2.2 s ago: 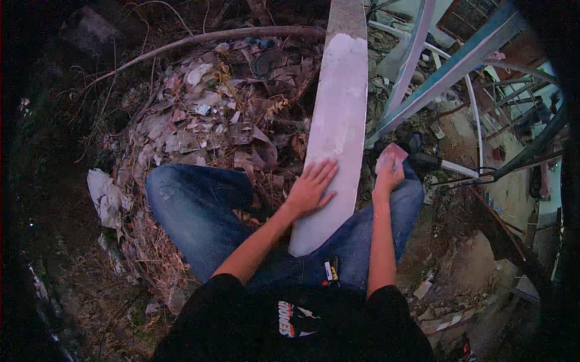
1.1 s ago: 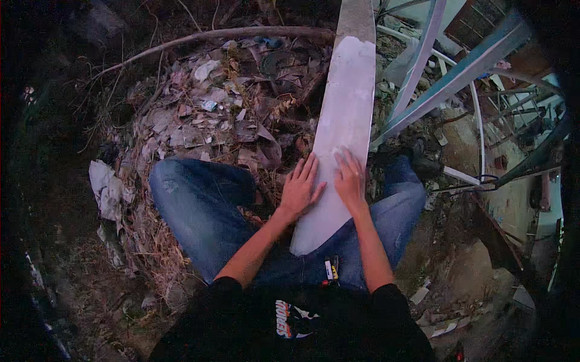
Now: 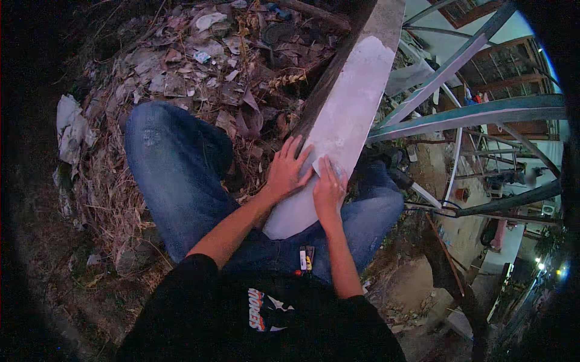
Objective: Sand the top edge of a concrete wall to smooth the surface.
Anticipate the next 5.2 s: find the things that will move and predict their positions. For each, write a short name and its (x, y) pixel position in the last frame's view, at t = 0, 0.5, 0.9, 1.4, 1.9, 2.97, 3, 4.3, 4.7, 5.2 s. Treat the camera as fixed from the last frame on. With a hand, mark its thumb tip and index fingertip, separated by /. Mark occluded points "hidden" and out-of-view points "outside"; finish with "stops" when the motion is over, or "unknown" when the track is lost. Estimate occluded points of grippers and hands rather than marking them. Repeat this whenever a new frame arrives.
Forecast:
small piece of sandpaper: (323, 167) (312, 155) (311, 153) (311, 155) (310, 151) (311, 154) (312, 153) (313, 119) (344, 151) (349, 149)
left hand: (310, 168)/(311, 146) (294, 161)/(293, 145) (295, 159)/(293, 146) (296, 159)/(293, 146) (294, 157)/(292, 145) (294, 159)/(292, 146) stops
right hand: (321, 179)/(323, 159) (314, 165)/(311, 146) (310, 163)/(310, 145) (309, 163)/(309, 147) (307, 160)/(309, 142) (304, 163)/(312, 142) (304, 162)/(312, 142) (311, 126)/(310, 115) (338, 154)/(344, 142) (343, 153)/(346, 143)

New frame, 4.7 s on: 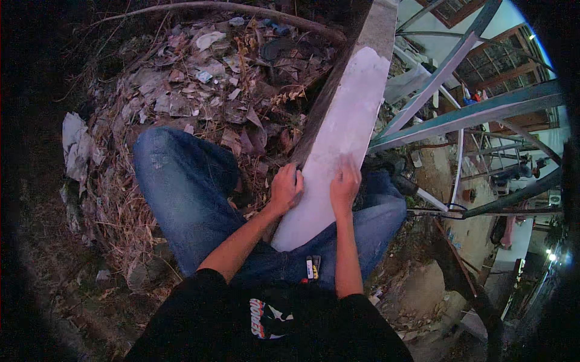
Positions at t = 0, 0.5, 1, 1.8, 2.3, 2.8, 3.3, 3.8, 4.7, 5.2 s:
left hand: (298, 172)/(293, 164) (297, 172)/(294, 165) (298, 170)/(295, 161) (309, 180)/(298, 159) (314, 179)/(297, 159) (309, 179)/(295, 157) stops
right hand: (340, 166)/(345, 154) (344, 165)/(347, 154) (344, 161)/(347, 153) (336, 170)/(351, 157) (345, 170)/(353, 165) stops

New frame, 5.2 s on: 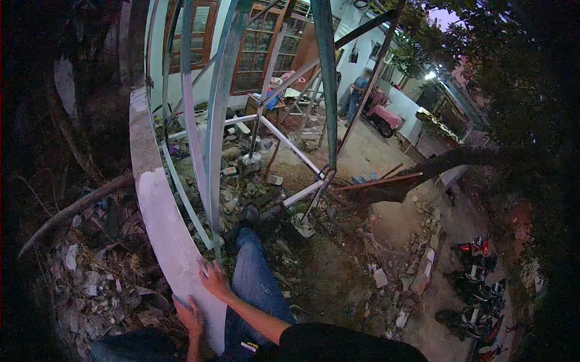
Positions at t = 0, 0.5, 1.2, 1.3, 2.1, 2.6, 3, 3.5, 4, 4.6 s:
small piece of sandpaper: (205, 263) (204, 264) (205, 263) (202, 266) (198, 270) (190, 272) (195, 266) (199, 278) stops
right hand: (201, 268)/(202, 258) (201, 269)/(201, 258) (202, 270)/(199, 257) (201, 273)/(196, 259) (196, 275)/(192, 266) (191, 278)/(186, 265) (195, 277)/(186, 263) (197, 284)/(192, 274) (193, 286)/(189, 273) (193, 287)/(189, 274)

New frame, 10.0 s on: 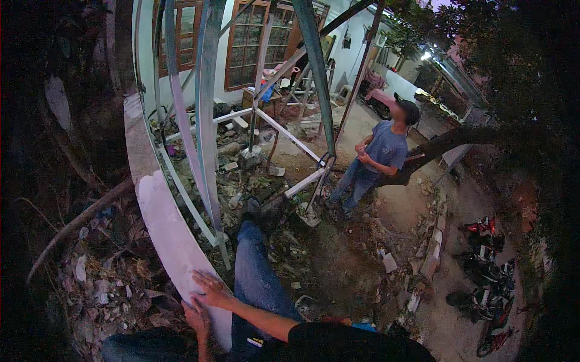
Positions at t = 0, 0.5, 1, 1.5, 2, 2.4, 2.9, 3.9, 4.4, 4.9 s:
right hand: (193, 293)/(194, 275) (194, 296)/(189, 276) (198, 285)/(190, 270) (200, 280)/(191, 267) (201, 280)/(191, 267) (200, 285)/(192, 272) (203, 284)/(194, 269) (200, 285)/(193, 268) (201, 286)/(191, 272) (198, 290)/(186, 273)

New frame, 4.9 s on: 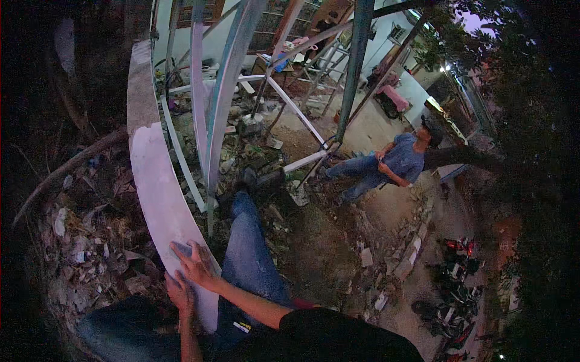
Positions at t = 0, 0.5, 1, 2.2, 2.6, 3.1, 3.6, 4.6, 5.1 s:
small piece of sandpaper: (185, 252) (184, 251) (187, 255) (179, 241) (177, 236) (179, 240) (181, 250) (176, 247) (186, 255)
right hand: (183, 262)/(173, 242) (180, 260)/(174, 241) (185, 263)/(179, 245) (187, 248)/(176, 236) (188, 248)/(175, 236) (191, 245)/(178, 234) (194, 252)/(178, 242) stops

